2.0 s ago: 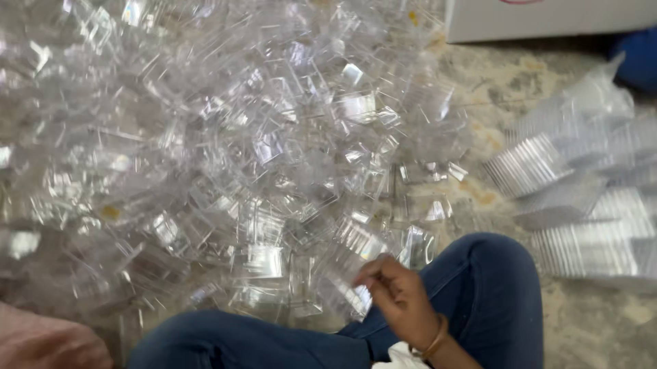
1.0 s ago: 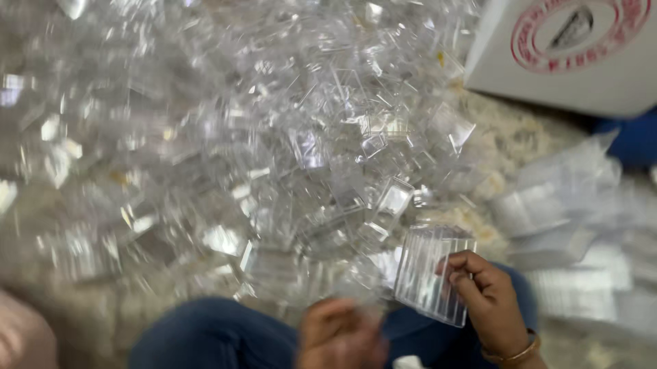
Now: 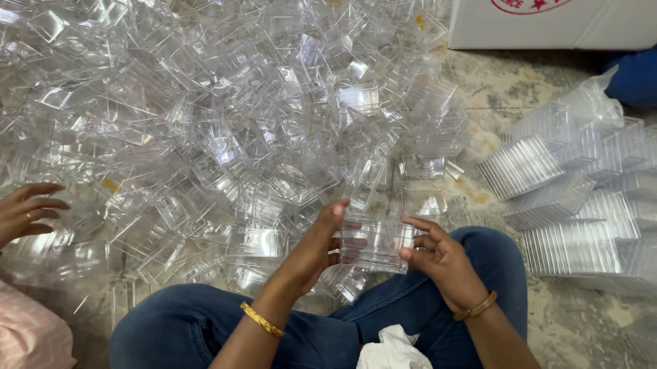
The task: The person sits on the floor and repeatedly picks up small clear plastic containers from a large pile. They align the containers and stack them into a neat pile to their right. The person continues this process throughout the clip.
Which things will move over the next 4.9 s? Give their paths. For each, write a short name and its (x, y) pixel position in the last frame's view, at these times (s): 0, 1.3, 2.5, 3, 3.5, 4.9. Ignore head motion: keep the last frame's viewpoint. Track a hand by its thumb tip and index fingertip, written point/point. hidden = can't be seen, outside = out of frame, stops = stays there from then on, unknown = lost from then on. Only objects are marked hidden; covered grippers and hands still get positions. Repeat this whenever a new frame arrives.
stack of clear plastic containers: (374, 243) (321, 192) (346, 237) (347, 246) (347, 248) (347, 242)
small clear plastic container: hidden (448, 158) (373, 227) hidden hidden hidden
left hand: (335, 208)/(348, 205) (306, 163)/(303, 150) (351, 201)/(347, 178) (356, 214)/(351, 210) (357, 214)/(352, 215) (353, 208)/(327, 219)
right hand: (401, 253)/(402, 219) (463, 187)/(473, 165) (378, 219)/(369, 199) (388, 235)/(372, 224) (385, 239)/(377, 235) (366, 227)/(369, 213)

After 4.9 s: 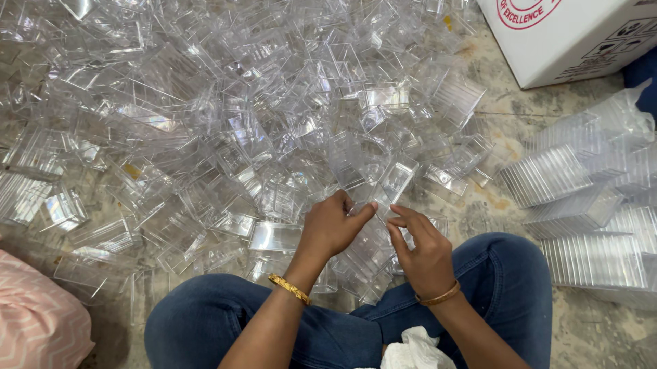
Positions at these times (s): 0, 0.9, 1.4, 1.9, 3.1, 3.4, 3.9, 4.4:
stack of clear plastic containers: (368, 241) (379, 226) (381, 217) (383, 217) (350, 187) (351, 170) (361, 182) (370, 181)
small clear plastic container: hidden hidden hidden hidden (479, 173) (498, 165) (462, 206) (418, 193)
left hand: (375, 207)/(346, 216) (393, 211)/(359, 211) (395, 219)/(364, 214) (394, 219)/(364, 217) (345, 175)/(334, 182) (335, 163)/(326, 159) (348, 172)/(336, 151) (381, 194)/(353, 161)
right hand: (389, 227)/(392, 213) (400, 214)/(403, 207) (403, 209)/(406, 206) (404, 209)/(409, 206) (481, 173)/(483, 176) (493, 181)/(515, 168) (451, 218)/(479, 181) (418, 213)/(453, 168)

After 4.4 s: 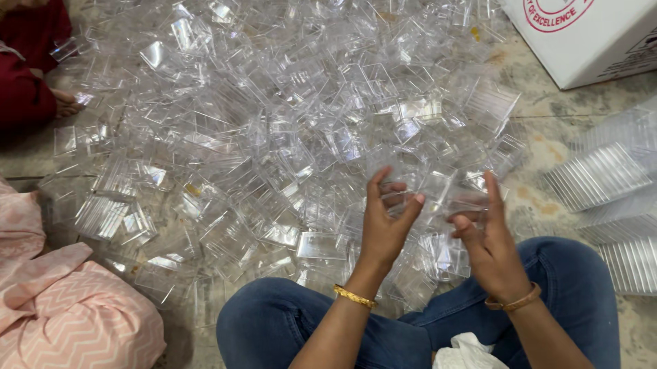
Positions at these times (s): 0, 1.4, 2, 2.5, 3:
stack of clear plastic containers: (408, 190) (388, 182) (389, 190) (380, 229) (371, 168)
small clear plastic container: (457, 200) (454, 217) hidden hidden hidden
left hand: (420, 202)/(390, 172) (408, 198)/(389, 187) (390, 192)/(375, 166) (378, 246)/(388, 212) (362, 164)/(339, 133)
right hand: (459, 219)/(491, 173) (445, 232)/(463, 196) (474, 217)/(478, 187) unknown

